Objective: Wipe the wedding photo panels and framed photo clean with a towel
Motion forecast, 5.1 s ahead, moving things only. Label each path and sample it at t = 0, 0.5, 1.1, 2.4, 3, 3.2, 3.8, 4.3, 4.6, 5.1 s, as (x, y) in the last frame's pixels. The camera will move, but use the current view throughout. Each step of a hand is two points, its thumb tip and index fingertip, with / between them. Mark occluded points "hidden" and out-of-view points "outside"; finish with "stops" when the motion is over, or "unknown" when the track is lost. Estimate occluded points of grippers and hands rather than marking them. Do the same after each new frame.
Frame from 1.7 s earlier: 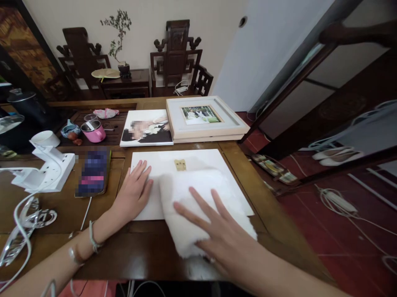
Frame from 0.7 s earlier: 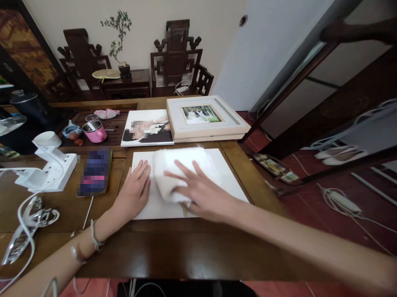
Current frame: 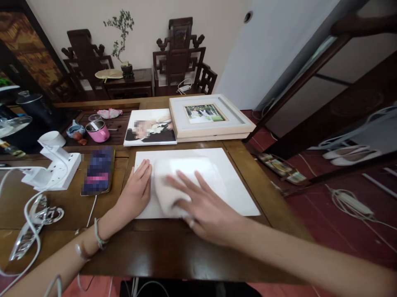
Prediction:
white fluffy towel: (187, 185) (184, 193) (169, 179) hidden (211, 150) (216, 155) (215, 157) (237, 199) (224, 175) (206, 189)
left hand: (149, 180)/(156, 166) (148, 180)/(156, 166) (133, 163)/(139, 153) (152, 180)/(157, 169) (153, 179)/(158, 169) unknown
right hand: (189, 215)/(171, 209) (183, 229)/(167, 224) (163, 215)/(149, 205) unknown

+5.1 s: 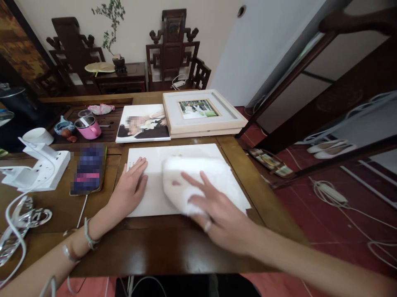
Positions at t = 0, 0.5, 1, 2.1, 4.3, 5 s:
white fluffy towel: (198, 185) (187, 154) (182, 215) (170, 160) (208, 149) (207, 154)
left hand: (146, 177)/(151, 164) (143, 174)/(148, 161) (141, 174)/(147, 162) (132, 164)/(136, 151) (146, 178)/(149, 164) (146, 178)/(148, 164)
right hand: (194, 214)/(184, 216) (175, 167)/(167, 168) (175, 270)/(160, 257) (157, 185)/(148, 177) (205, 163)/(204, 168) (202, 162)/(199, 167)

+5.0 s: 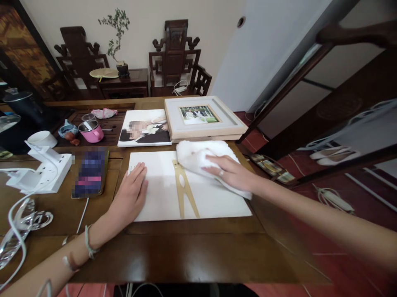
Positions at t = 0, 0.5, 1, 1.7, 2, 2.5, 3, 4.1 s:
white fluffy towel: (208, 160) (197, 214) (178, 181) (174, 167) (183, 208) (164, 208) (170, 165) (195, 181)
left hand: (146, 183)/(149, 169) (144, 184)/(149, 168) (143, 185)/(149, 169) (141, 186)/(149, 169) (141, 187)/(149, 170) (134, 171)/(138, 160) (145, 185)/(151, 171) (145, 185)/(151, 171)
right hand: (202, 168)/(199, 173) (199, 255)/(187, 254) (170, 211)/(159, 206) (163, 198)/(153, 191) (178, 252)/(166, 244) (165, 253)/(153, 248) (154, 163)/(154, 173) (202, 209)/(193, 212)

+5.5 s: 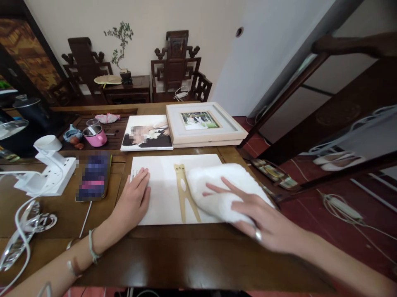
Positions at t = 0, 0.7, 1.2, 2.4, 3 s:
white fluffy towel: (223, 192) (189, 205) (176, 164) (181, 202) (178, 203)
left hand: (148, 189)/(154, 175) (146, 187)/(152, 172) (146, 188)/(152, 172) (146, 189)/(151, 174) (143, 181)/(146, 165)
right hand: (229, 221)/(223, 222) (180, 244)/(168, 237) (165, 184)/(158, 179) (180, 237)/(168, 233) (179, 239)/(169, 237)

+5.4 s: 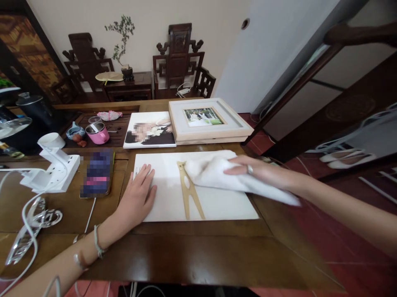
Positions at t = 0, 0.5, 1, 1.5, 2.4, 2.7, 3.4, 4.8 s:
white fluffy towel: (230, 173) (206, 206) (187, 170) (184, 163) (170, 174) (181, 205) (190, 159) (223, 180)
left hand: (154, 187)/(157, 172) (154, 187)/(158, 172) (153, 187)/(157, 172) (153, 187)/(156, 173) (141, 173)/(139, 156) (145, 176)/(149, 162) (153, 188)/(157, 173) (153, 187)/(157, 173)
right hand: (220, 161)/(215, 166) (203, 232)/(200, 241) (192, 204)/(167, 196) (190, 187)/(168, 180) (161, 206)/(151, 201) (193, 231)/(170, 231) (199, 166)/(186, 169) (237, 204)/(223, 209)

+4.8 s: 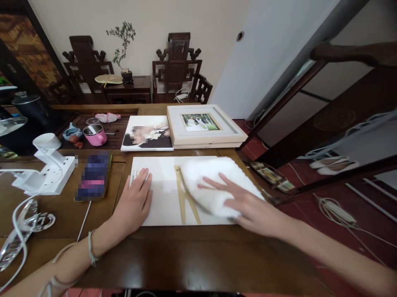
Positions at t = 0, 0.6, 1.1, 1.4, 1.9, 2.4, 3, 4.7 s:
white fluffy towel: (218, 185) (196, 209) (224, 172) (216, 172) (199, 187) outside (256, 175) (222, 199)
large dark wedding photo panel with white back: (184, 189) (184, 189) (184, 189) (184, 185) (182, 188) (275, 119) (174, 204) (145, 205)
left hand: (150, 191)/(154, 176) (149, 189)/(153, 175) (138, 174)/(138, 165) (123, 162)/(126, 157) (95, 163)/(106, 151) (161, 200)/(160, 169) (136, 237)/(134, 210) (119, 231)/(112, 212)
right hand: (232, 209)/(219, 214) (221, 236)/(206, 248) (234, 197)/(213, 192) (222, 198)/(200, 192) (188, 215)/(182, 219) (281, 158)/(306, 158) (250, 170)/(257, 169) (157, 150)/(156, 147)

